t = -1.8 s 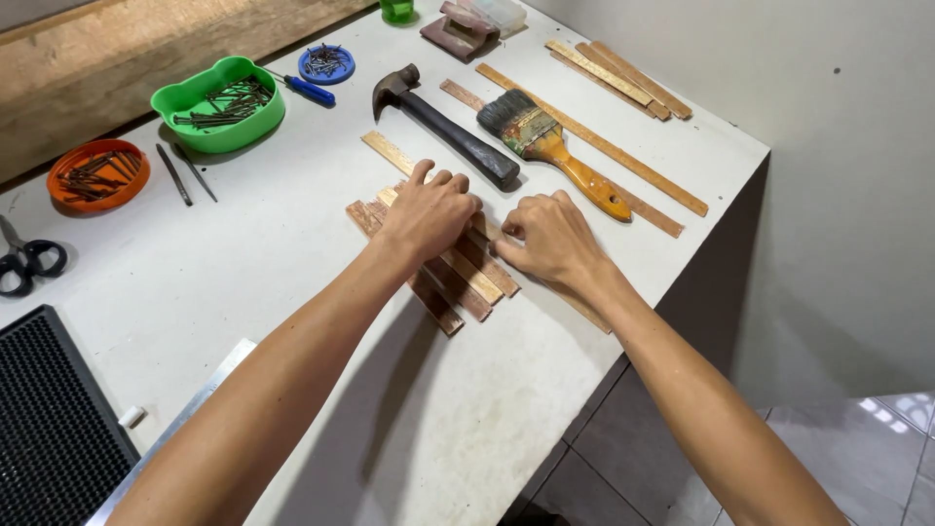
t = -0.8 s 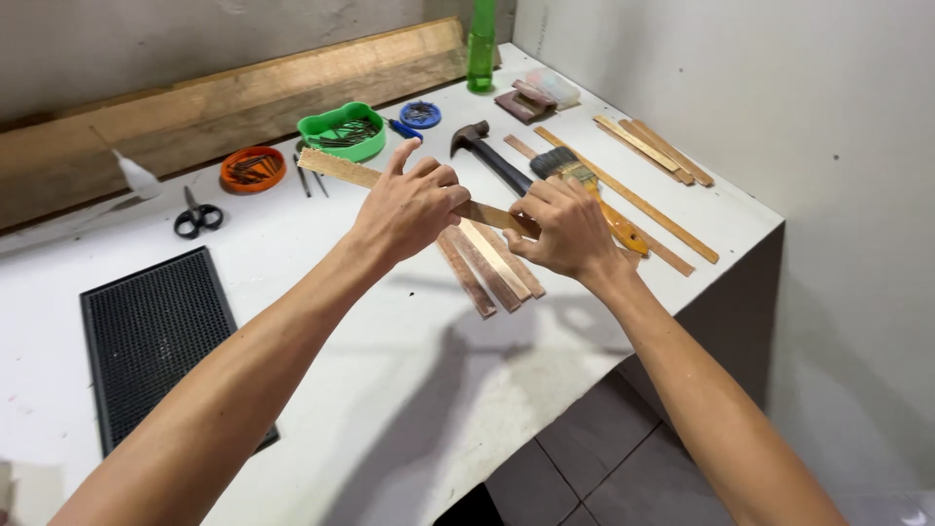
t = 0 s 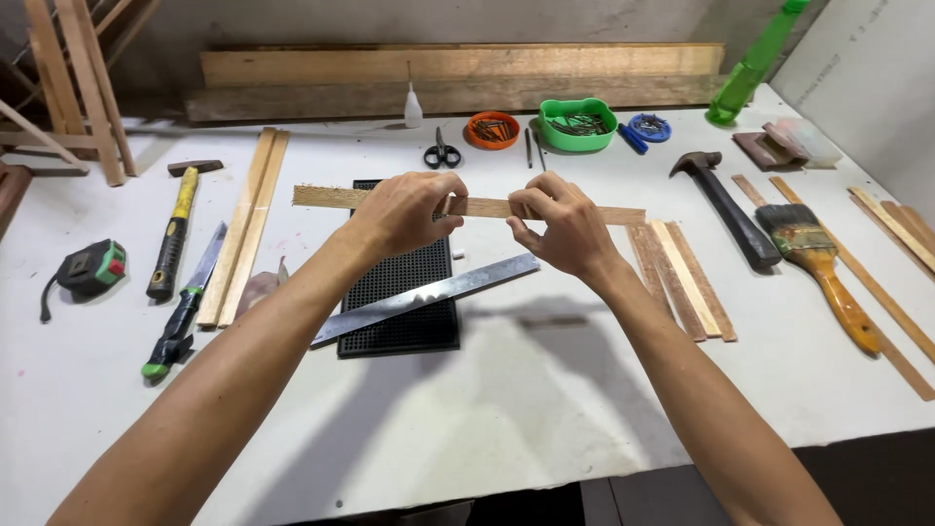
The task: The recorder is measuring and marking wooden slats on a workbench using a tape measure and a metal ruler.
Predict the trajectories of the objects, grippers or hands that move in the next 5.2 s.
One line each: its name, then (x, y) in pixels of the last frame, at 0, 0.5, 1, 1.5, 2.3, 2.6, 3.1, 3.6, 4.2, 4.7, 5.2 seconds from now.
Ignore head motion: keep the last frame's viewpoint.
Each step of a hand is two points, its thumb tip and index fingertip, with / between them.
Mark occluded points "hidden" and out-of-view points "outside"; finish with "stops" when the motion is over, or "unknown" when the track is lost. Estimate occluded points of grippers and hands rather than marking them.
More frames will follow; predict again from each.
long light wooden slat: (470, 206) (417, 221) (401, 219) stops
metal ruler: (424, 298) (424, 298) (424, 298) (424, 298) (424, 298) (424, 298) (443, 297) (423, 252) (383, 270) (398, 289) (424, 230)
left hand: (459, 223)/(456, 208) (406, 227)/(407, 220) (382, 232)/(383, 228) (373, 231)/(380, 231) (378, 238)/(376, 226) (384, 263)/(380, 246) (419, 315)/(407, 292) (392, 268)/(382, 263) (347, 273)/(358, 265) (364, 284)/(369, 275) (387, 221)/(408, 216)
right hand: (513, 221)/(516, 207) (464, 230)/(457, 215) (443, 227)/(444, 219) (446, 230)/(442, 227) (467, 239)/(446, 224) (478, 246)/(474, 243) (485, 290)/(480, 271) (445, 235)/(433, 218) (381, 229)/(363, 208) (400, 249)/(391, 229) (457, 218)/(450, 202)

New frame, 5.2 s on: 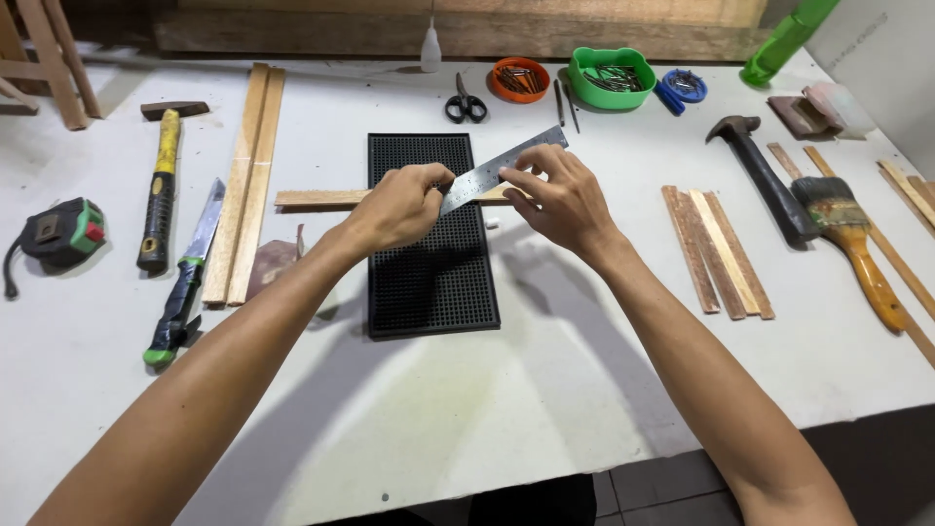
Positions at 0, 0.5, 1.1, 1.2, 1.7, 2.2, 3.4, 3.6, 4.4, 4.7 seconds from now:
left hand: (431, 193)/(451, 186) (476, 196)/(477, 166) (474, 198)/(474, 177) (475, 196)/(477, 175) (476, 198)/(478, 174) (477, 198)/(466, 189) (399, 199)/(395, 188) (398, 197)/(396, 185) (400, 197)/(400, 184) (406, 197)/(406, 180)
right hand: (507, 192)/(502, 174) (515, 187)/(515, 172) (510, 195)/(509, 183) (510, 194)/(507, 183) (509, 192)/(504, 177) (506, 191)/(497, 177) (476, 190)/(469, 189) (477, 188)/(470, 187) (477, 191)/(471, 190) (490, 198)/(486, 193)

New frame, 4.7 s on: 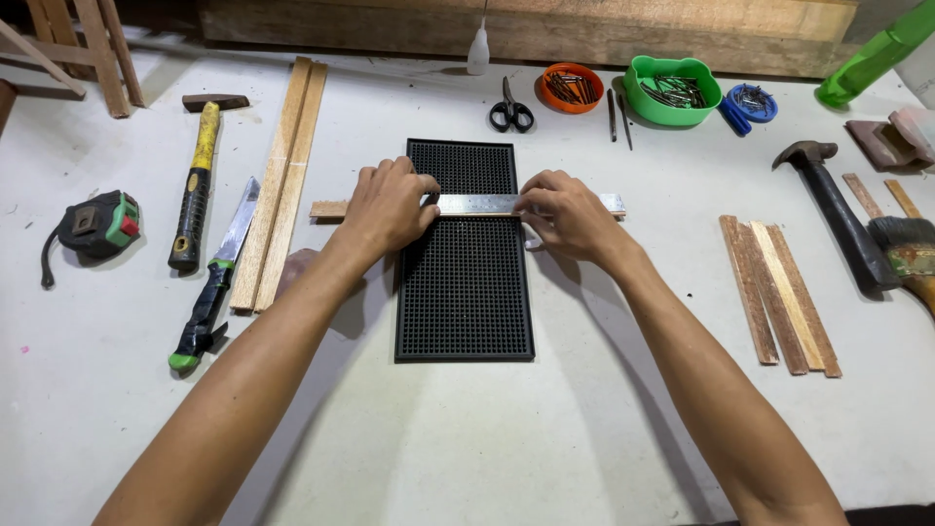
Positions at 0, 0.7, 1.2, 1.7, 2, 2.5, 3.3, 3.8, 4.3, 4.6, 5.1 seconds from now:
small white chalk piece: (533, 243) (526, 237) (481, 213) (481, 216) (485, 213) (488, 216) (597, 254) (593, 254) hidden hidden hidden
left hand: (434, 213)/(435, 194) (455, 217)/(457, 217) (457, 216)/(457, 213) (457, 218)/(456, 216) (457, 219)/(456, 218) (467, 223)/(464, 213) (590, 257)/(587, 247) (583, 259)/(579, 249) (463, 218)/(464, 193) (441, 219)/(435, 196) (448, 220)/(438, 197)
right hand: (523, 219)/(519, 213) (537, 246)/(529, 235) (488, 216)/(483, 209) (488, 217)/(484, 214) (493, 213)/(490, 210) (493, 220)/(490, 215) (600, 258)/(601, 254) (605, 261)/(603, 254) (528, 220)/(523, 210) (507, 204)/(502, 193) (509, 207)/(507, 196)

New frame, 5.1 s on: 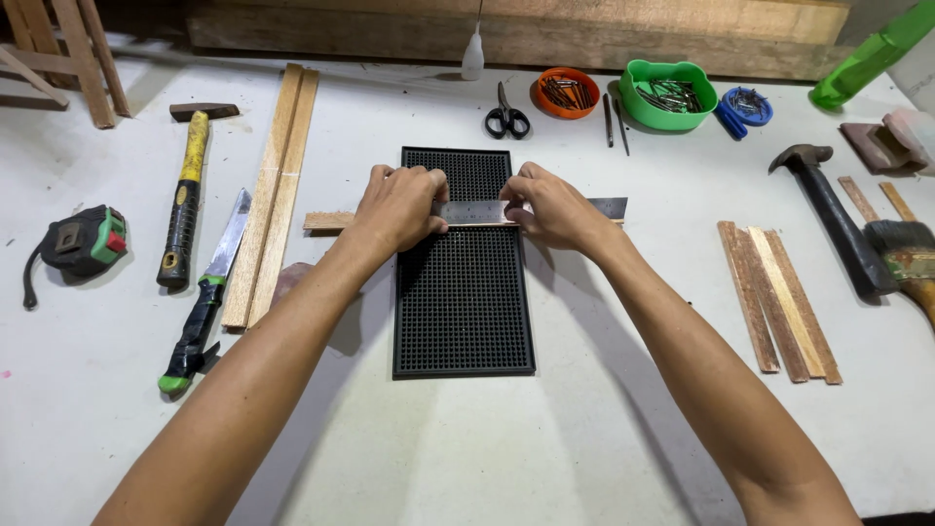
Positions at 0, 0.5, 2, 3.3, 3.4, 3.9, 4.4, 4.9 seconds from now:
metal ruler: (494, 212) (506, 223) (456, 236) (461, 246) (462, 245) (469, 239) stops
small white chalk piece: hidden hidden (585, 243) (585, 243) (585, 243) (585, 243) (597, 237) (572, 225)
left hand: (448, 230)/(437, 207) (474, 230)/(468, 233) (452, 244)/(439, 192) (459, 240)/(438, 218) (450, 234)/(442, 217) (569, 239)/(571, 224) (588, 240)/(581, 233) (574, 231)/(569, 224)
right hand: (510, 217)/(507, 205) (524, 215)/(519, 214) (472, 223)/(468, 209) (479, 236)/(476, 209) (494, 232)/(492, 207) (606, 244)/(602, 234) (607, 244)/(607, 237) (580, 234)/(578, 223)

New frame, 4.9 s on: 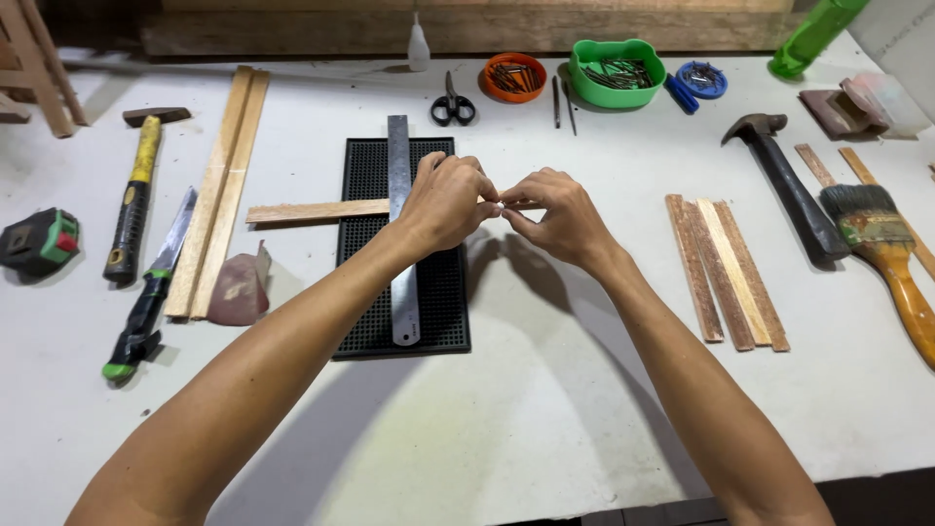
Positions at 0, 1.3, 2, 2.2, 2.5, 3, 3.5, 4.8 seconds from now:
small white chalk piece: (500, 207) (413, 201) (412, 200) (414, 200) (413, 202) (425, 202) (469, 233) hidden
left hand: (497, 212)/(494, 206) (407, 258)/(393, 193) (409, 260)/(398, 193) (410, 260)/(399, 194) (411, 259)/(400, 198) (413, 259)/(401, 193) (412, 258)/(393, 205) (405, 248)/(379, 254)
right hand: (504, 215)/(502, 205) (415, 204)/(418, 200) (416, 201)/(416, 196) (417, 201)/(417, 197) (417, 203)/(418, 201) (427, 205)/(422, 195) (472, 231)/(468, 226) (445, 256)/(407, 231)

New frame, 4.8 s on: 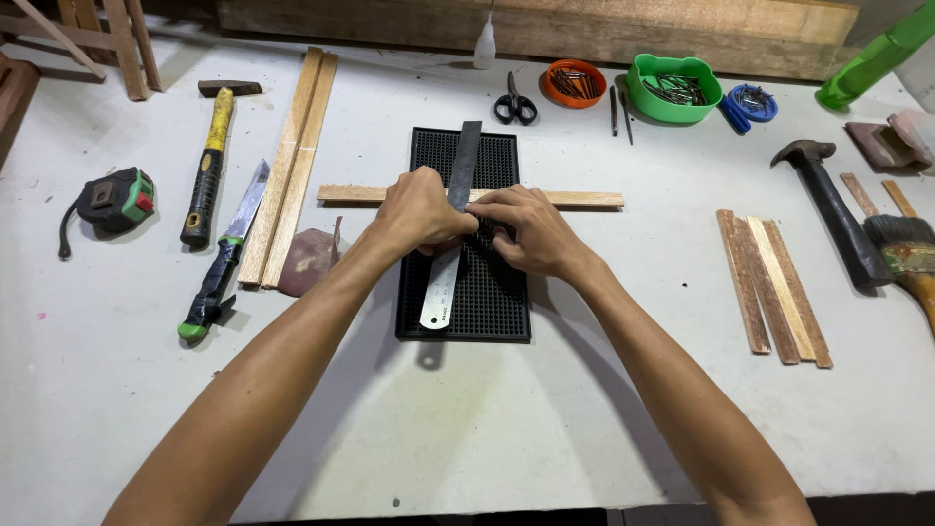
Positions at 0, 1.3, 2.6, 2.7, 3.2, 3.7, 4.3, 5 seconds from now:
long light wooden slat: (470, 196) (470, 196) (454, 196) (453, 196) (462, 178) (294, 174) (240, 172) (261, 156)
metal ruler: (454, 222) (638, 253) (651, 247) stops
left hand: (470, 225)/(443, 229) (675, 261)/(663, 249) (423, 195)/(412, 197) (423, 195)/(418, 195) (437, 174)/(430, 180) (254, 200)/(249, 196) (243, 172)/(228, 165) (254, 154)/(251, 154)
right hand: (504, 237)/(469, 209) (702, 262)/(683, 243) (482, 199)/(480, 191) (482, 197)/(481, 191) (506, 187)/(519, 190) (332, 157)/(333, 149) (262, 144)/(244, 114) (265, 132)/(257, 108)

